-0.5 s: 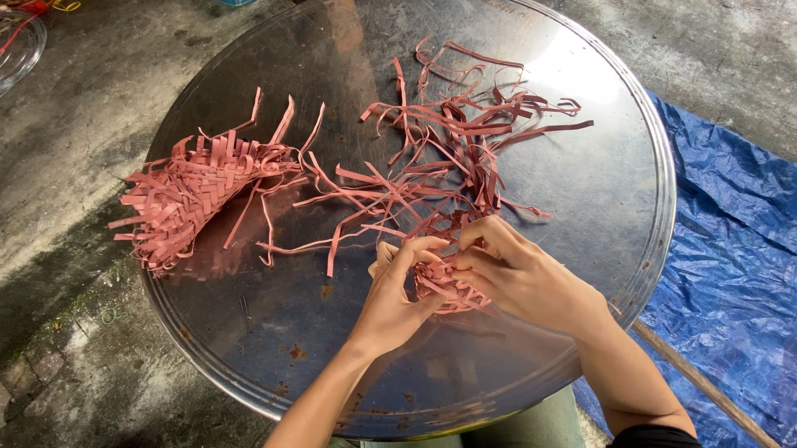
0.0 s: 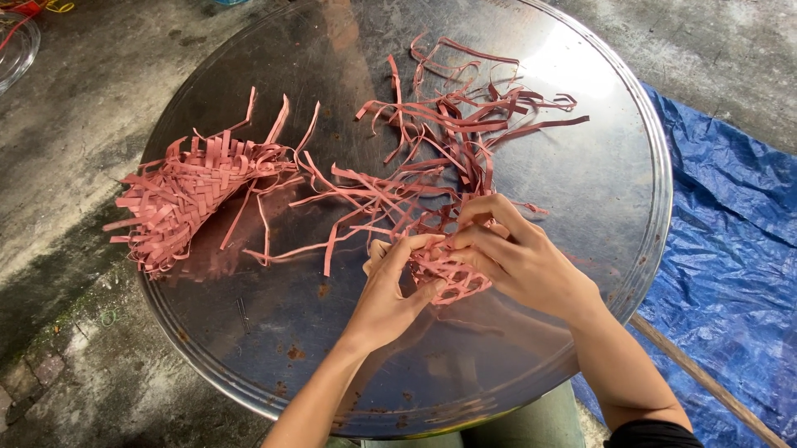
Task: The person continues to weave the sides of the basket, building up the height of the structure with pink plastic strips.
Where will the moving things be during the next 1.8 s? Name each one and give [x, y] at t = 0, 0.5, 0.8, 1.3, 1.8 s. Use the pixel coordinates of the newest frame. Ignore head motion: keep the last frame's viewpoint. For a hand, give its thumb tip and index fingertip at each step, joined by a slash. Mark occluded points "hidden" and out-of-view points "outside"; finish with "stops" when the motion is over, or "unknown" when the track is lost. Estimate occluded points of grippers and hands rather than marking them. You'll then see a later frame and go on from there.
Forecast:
right hand: [456, 251]/[453, 251] [445, 253]/[455, 253] [444, 271]/[449, 259] [457, 264]/[448, 258] [455, 255]/[466, 246]

